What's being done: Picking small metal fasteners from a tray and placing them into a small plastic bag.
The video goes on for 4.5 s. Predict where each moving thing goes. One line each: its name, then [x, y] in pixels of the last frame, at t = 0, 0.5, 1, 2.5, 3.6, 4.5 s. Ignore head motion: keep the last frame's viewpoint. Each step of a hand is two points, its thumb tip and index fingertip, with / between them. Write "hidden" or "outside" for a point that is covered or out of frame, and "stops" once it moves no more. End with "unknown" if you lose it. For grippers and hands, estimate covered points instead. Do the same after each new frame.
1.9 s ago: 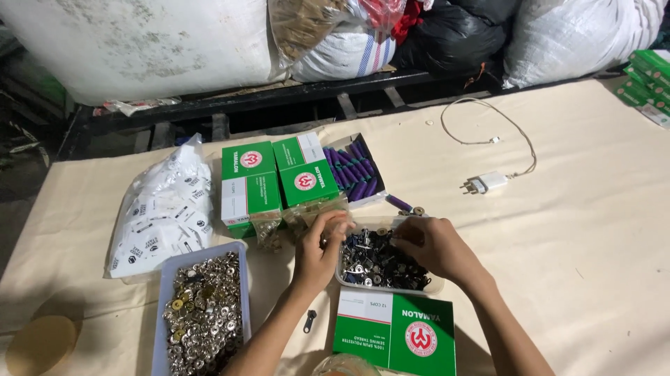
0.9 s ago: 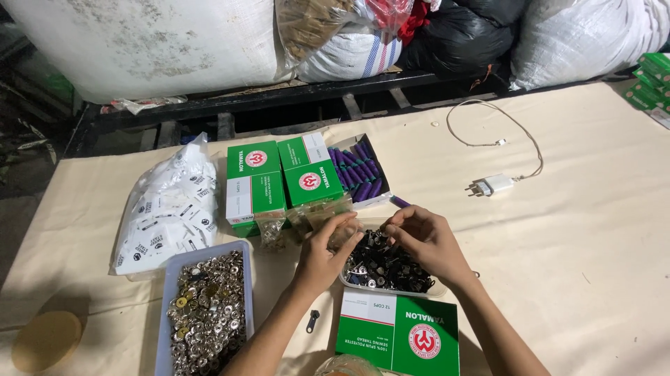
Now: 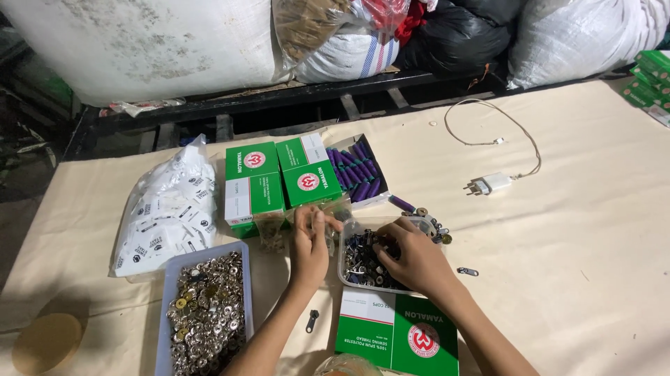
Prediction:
left hand: [318, 213]/[323, 215] [321, 222]/[312, 210] [319, 211]/[309, 211] [337, 223]/[328, 212] [340, 226]/[334, 213] [342, 227]/[333, 215]
right hand: [377, 250]/[378, 235] [374, 266]/[371, 240] [365, 277]/[363, 261] [390, 236]/[389, 229] [398, 247]/[376, 233] [389, 241]/[385, 237]

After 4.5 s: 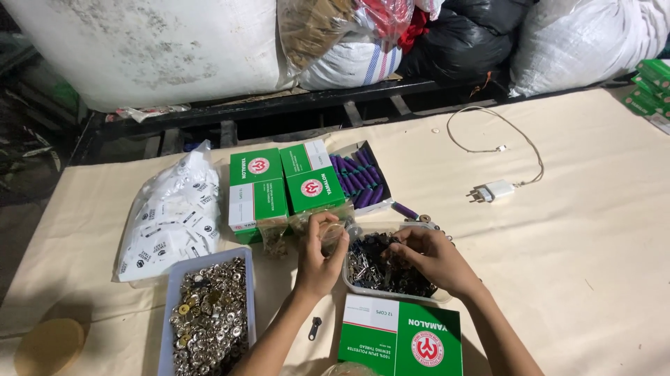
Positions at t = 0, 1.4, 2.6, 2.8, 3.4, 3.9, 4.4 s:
small clear plastic bag with fasteners: [334, 236] [341, 242] [349, 246] [351, 250] [352, 253] [349, 248] [326, 236]
small metal fastener: [385, 253] [387, 242] [383, 243] [382, 244] [370, 250] hidden hidden
left hand: [345, 233]/[337, 221] [356, 239]/[347, 227] [368, 249]/[363, 227] [368, 252]/[364, 232] [372, 261]/[364, 236] [365, 259]/[362, 230] [324, 216]/[322, 215]
right hand: [392, 248]/[388, 243] [391, 247]/[388, 236] [393, 248]/[390, 238] [389, 250]/[389, 240] [380, 256]/[377, 251] [381, 255]/[366, 231] [371, 274]/[365, 253]

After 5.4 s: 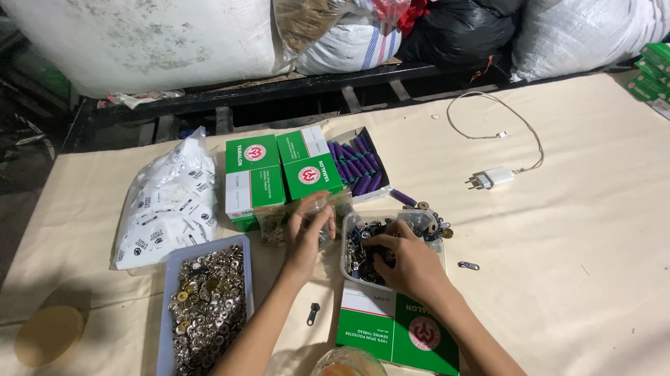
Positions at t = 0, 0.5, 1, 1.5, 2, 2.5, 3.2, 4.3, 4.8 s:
small clear plastic bag with fasteners: [322, 223] [331, 225] [339, 222] [353, 237] [292, 213] [305, 218] [310, 221] [303, 226] [303, 226]
small metal fastener: hidden [369, 261] [381, 231] [369, 238] hidden hidden hidden hidden hidden
left hand: [328, 210]/[326, 198] [330, 208]/[344, 211] [350, 226]/[348, 201] [366, 244]/[365, 214] [297, 200]/[284, 199] [323, 209]/[309, 208] [314, 222]/[305, 209] unknown
right hand: [377, 259]/[368, 247] [377, 260]/[373, 256] [384, 234]/[381, 230] [376, 240]/[366, 234] [384, 230]/[375, 238] [378, 233]/[374, 245] [385, 229]/[379, 242] stops

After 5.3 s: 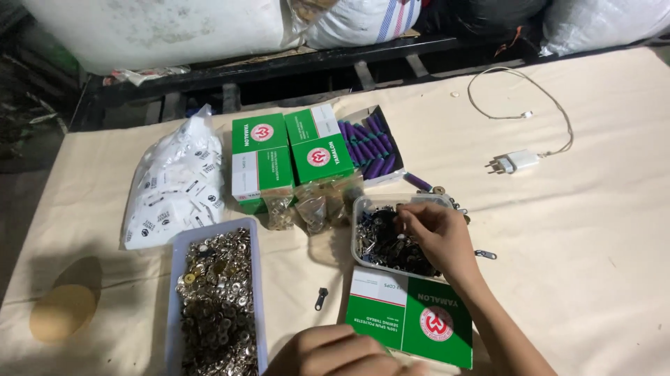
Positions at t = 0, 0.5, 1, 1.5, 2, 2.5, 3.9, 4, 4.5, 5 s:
small brownish clear plastic bag: hidden hidden [366, 353] [375, 198] [369, 208] [371, 237] [386, 228] [387, 231] [387, 235] [374, 210]
left hand: [409, 358]/outside [353, 363]/[360, 358] [352, 359]/[352, 352] [364, 206]/[357, 176] [361, 217]/[353, 202] [346, 205]/[364, 194] [371, 219]/[375, 222] [373, 221]/[377, 225] [350, 214]/[374, 206] [358, 215]/[363, 209]
right hand: [404, 212]/[398, 214] [409, 196]/[409, 231] [410, 196]/[407, 229] [396, 208]/[391, 210] [396, 208]/[392, 210] [394, 214]/[387, 213] [394, 223]/[387, 227] [390, 224]/[385, 226] [392, 221]/[392, 219] [400, 214]/[400, 211]

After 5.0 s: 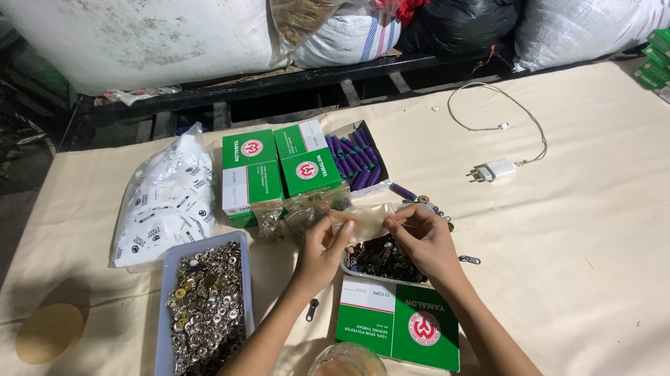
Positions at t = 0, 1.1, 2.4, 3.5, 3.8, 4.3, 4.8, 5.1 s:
small brownish clear plastic bag: [362, 221] [363, 215] [355, 233] [342, 226] stops
left hand: [347, 227]/[352, 221] [339, 213]/[340, 219] [372, 241]/[369, 212] [356, 225]/[348, 206] stops
right hand: [387, 225]/[388, 222] [388, 219]/[388, 216] [375, 235]/[367, 228] [383, 232]/[377, 222] [373, 252]/[369, 241] [373, 262]/[370, 248] [372, 256]/[370, 248] [373, 246]/[372, 242]

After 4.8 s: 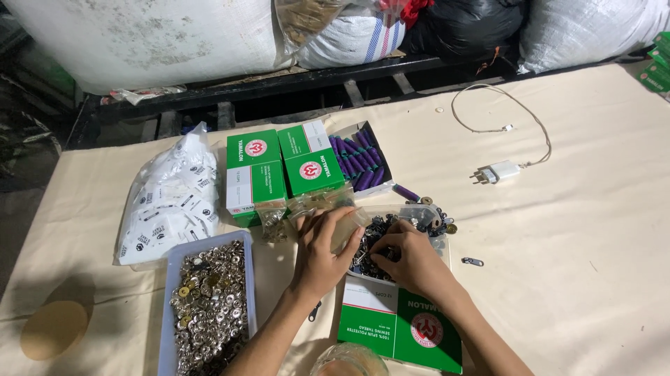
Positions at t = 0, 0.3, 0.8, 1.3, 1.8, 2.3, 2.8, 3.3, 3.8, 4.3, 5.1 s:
small dark metal fastener: hidden hidden hidden hidden hidden [376, 235] [377, 224] [377, 223] [376, 226] [375, 222] [380, 221]
left hand: [361, 230]/[352, 211] [362, 230]/[353, 209] [365, 232]/[357, 210] [365, 235]/[359, 216] [362, 231]/[354, 211] [361, 230]/[352, 212] [365, 235]/[358, 217] [368, 242]/[365, 222] [368, 242]/[366, 224] [365, 238]/[361, 218] [369, 245]/[367, 224]
right hand: [375, 258]/[373, 250] [377, 248]/[375, 244] [386, 227]/[383, 229] [386, 228]/[382, 222] [389, 226]/[383, 219] [388, 239]/[379, 234] [385, 230]/[387, 230] [385, 224]/[384, 218] [387, 228]/[378, 217] [408, 233]/[380, 219] [385, 225]/[383, 223]

